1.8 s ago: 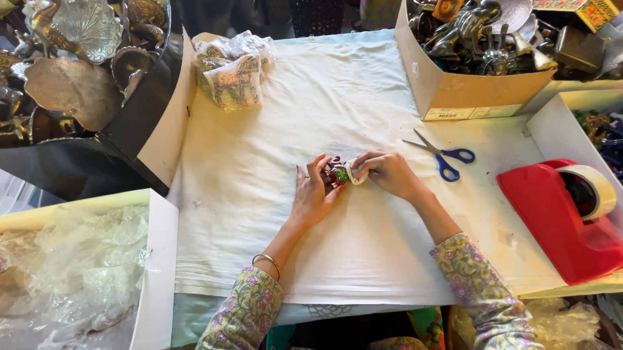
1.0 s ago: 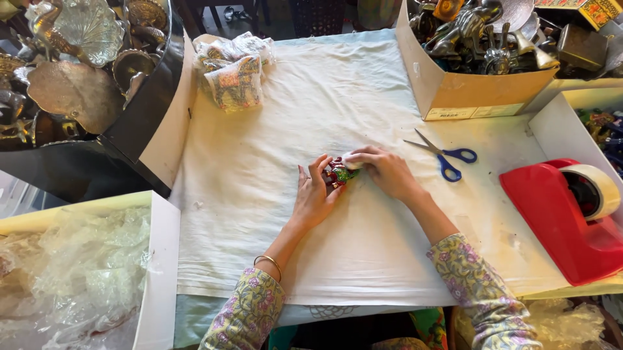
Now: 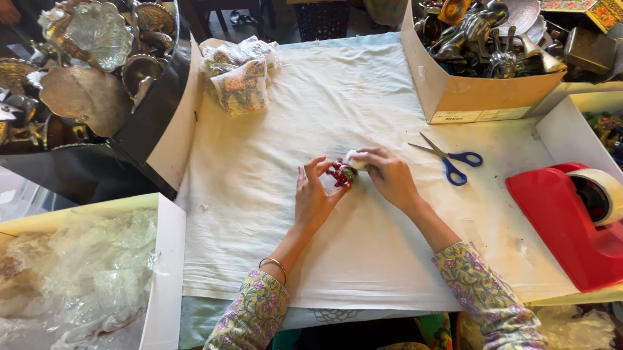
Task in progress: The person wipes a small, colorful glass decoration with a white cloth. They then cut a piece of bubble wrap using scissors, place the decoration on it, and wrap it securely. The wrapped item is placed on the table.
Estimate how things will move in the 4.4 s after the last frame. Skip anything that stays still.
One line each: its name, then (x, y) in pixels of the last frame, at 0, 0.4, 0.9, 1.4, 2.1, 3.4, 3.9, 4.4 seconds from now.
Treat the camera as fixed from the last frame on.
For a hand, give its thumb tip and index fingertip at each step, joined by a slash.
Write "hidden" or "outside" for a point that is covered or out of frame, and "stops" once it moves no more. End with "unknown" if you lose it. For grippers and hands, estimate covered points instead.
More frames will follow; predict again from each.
white wiping cloth: (356, 159) (357, 168) (371, 161) (356, 169) (359, 164) (363, 159) (362, 162) (368, 171)
left hand: (349, 186)/(323, 158) (352, 192)/(328, 151) (339, 179)/(323, 154) (341, 181)/(327, 148) (346, 181)/(325, 146) (357, 187)/(338, 154) (366, 209)/(343, 152) (353, 194)/(332, 156)
right hand: (368, 171)/(353, 157) (344, 181)/(345, 159) (357, 168)/(359, 156) (346, 170)/(341, 160) (350, 165)/(347, 159) (357, 165)/(351, 157) (357, 164)/(344, 165) (348, 173)/(349, 169)

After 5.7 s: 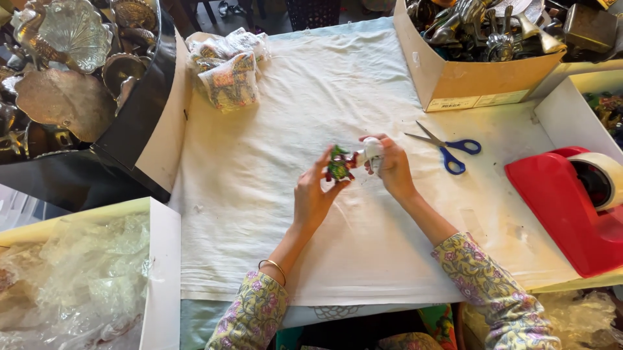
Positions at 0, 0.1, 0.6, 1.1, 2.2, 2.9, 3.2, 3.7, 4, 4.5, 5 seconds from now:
small green and red figurine: (339, 166) (333, 167) (342, 172) (341, 171) (330, 165) (330, 173) (331, 176) (328, 169) (329, 161) (347, 176) (357, 205)
white wiping cloth: (372, 152) (369, 148) (371, 148) (369, 146) (353, 163) (335, 155) (337, 155) (339, 153) (357, 148) (358, 161) (366, 175)
left hand: (350, 183)/(329, 145) (343, 181)/(316, 144) (348, 185)/(338, 165) (346, 183)/(338, 163) (342, 174)/(328, 158) (344, 178)/(327, 161) (344, 178)/(329, 162) (340, 172)/(326, 147) (337, 168)/(311, 142) (329, 168)/(316, 148) (348, 182)/(346, 166)
right hand: (369, 146)/(361, 142) (379, 144)/(373, 136) (362, 160)/(359, 145) (364, 153)/(363, 141) (349, 168)/(351, 155) (348, 162)/(339, 151) (352, 167)/(335, 155) (357, 161)/(342, 144) (364, 147)/(361, 137) (353, 160)/(352, 156) (369, 152)/(366, 169)

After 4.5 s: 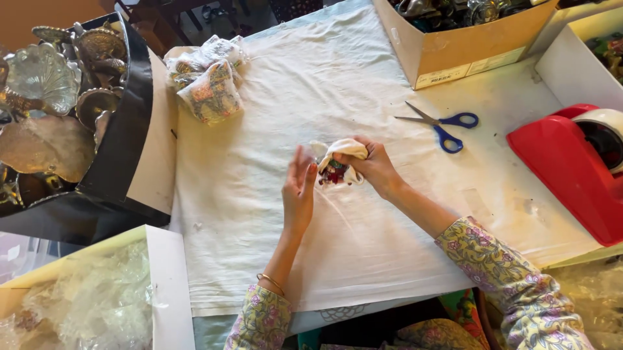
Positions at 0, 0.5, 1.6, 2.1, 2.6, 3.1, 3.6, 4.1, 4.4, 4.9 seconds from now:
small green and red figurine: (333, 171) (349, 199) (330, 170) (333, 169) (332, 168) (313, 171) (312, 168) (313, 172) (310, 172) (321, 173)
white wiping cloth: (343, 154) (354, 166) (343, 145) (353, 147) (343, 149) (326, 157) (326, 159) (335, 168) (323, 170) (335, 158)
left hand: (314, 165)/(299, 147) (336, 177)/(334, 159) (330, 185)/(315, 157) (334, 181)/(311, 150) (332, 178)/(305, 153) (322, 176)/(287, 144) (320, 174)/(295, 150) (318, 175)/(305, 154) (316, 174)/(301, 151) (311, 169)/(298, 153)
right hand: (337, 154)/(336, 149) (353, 143)/(354, 160) (350, 162)/(336, 144) (366, 162)/(344, 156) (360, 160)/(337, 147) (346, 176)/(317, 158) (347, 170)/(314, 156) (348, 177)/(333, 170) (331, 178)/(313, 149) (330, 169)/(331, 152)

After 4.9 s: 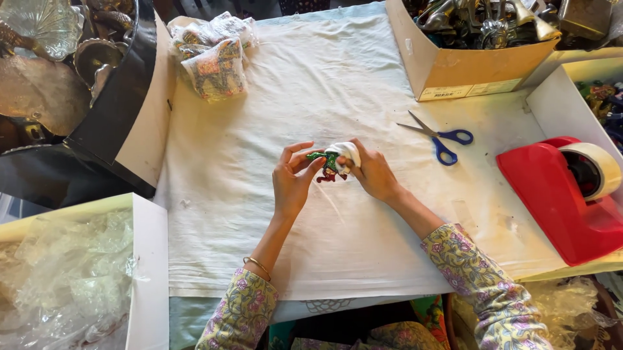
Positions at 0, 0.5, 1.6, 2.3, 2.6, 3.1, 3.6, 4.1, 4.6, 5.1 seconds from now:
small green and red figurine: (331, 165) (338, 158) (355, 155) (338, 158) (341, 164) (327, 154) (349, 142) (352, 141) (352, 142) (358, 156)
white wiping cloth: (346, 154) (340, 150) (352, 148) (357, 146) (351, 153) (393, 128) (461, 96) (517, 94) (530, 103) (555, 131)
left hand: (323, 160)/(312, 143) (340, 178)/(355, 165) (332, 173)/(350, 154) (331, 165)/(323, 149) (339, 175)/(340, 149) (326, 162)/(304, 134) (357, 139)/(358, 114) (363, 142)/(372, 114) (364, 145)/(369, 113) (379, 155)/(367, 121)
right hand: (339, 163)/(342, 147) (361, 145)/(342, 150) (366, 134)/(345, 143) (353, 143)/(352, 146) (363, 139)/(342, 147) (394, 116)/(393, 119) (460, 84)/(481, 86) (490, 97)/(534, 91) (470, 97)/(531, 95) (507, 95)/(567, 76)

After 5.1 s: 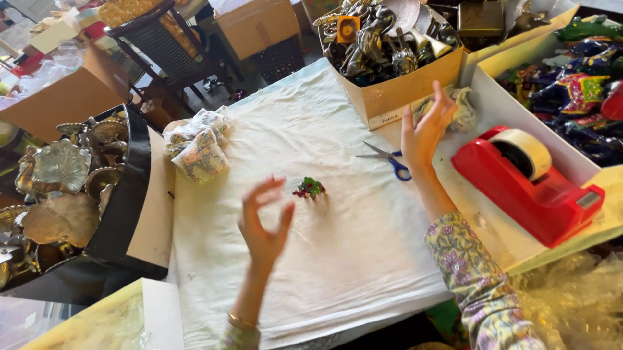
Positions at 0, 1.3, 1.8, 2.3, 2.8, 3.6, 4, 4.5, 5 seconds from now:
piece of clear bubble wrap: hidden hidden hidden hidden (498, 337) (303, 197) (289, 201) (304, 206) (312, 197)
left hand: (293, 199)/(269, 178) (498, 341)/(495, 317) (469, 316)/(473, 307) (457, 307)/(460, 301) (460, 305)/(470, 308) (281, 220)/(286, 214) (255, 214)/(258, 214) (265, 215)/(263, 209) (279, 219)/(276, 212)
right hand: (405, 109)/(439, 81) (567, 295)/(560, 270) (538, 296)/(525, 277) (545, 312)/(542, 288) (502, 337)/(505, 305) (354, 201)/(341, 196) (318, 172)/(313, 183) (323, 195)/(314, 185) (332, 177)/(329, 170)

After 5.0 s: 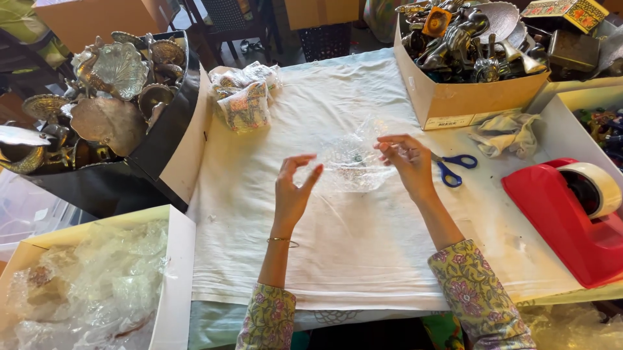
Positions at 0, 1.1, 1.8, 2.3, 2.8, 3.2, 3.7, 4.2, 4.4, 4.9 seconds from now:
piece of clear bubble wrap: (356, 160) (351, 178) (366, 175) (340, 163) (352, 196) (360, 185) (364, 181) (353, 191) (358, 179) (361, 182)
blue-handled scissors: (441, 162) (441, 162) (441, 162) (441, 162) (441, 162) (441, 162) (441, 162) (441, 162) (436, 160) (460, 181)
left hand: (322, 168)/(318, 164) (334, 176)/(336, 167) (328, 170)/(325, 173) (271, 159)/(274, 162) (318, 168)/(319, 169) (319, 169)/(319, 169) (314, 169)/(313, 160) (320, 173)/(318, 171) (321, 172)/(313, 167) (330, 174)/(322, 172)
right hand: (383, 146)/(381, 139) (345, 172)/(349, 154) (343, 184)/(345, 180) (351, 180)/(356, 176) (322, 202)/(347, 189) (341, 186)/(342, 183) (349, 182)/(347, 182) (376, 157)/(376, 153) (435, 163)/(444, 148) (468, 203)/(482, 182)

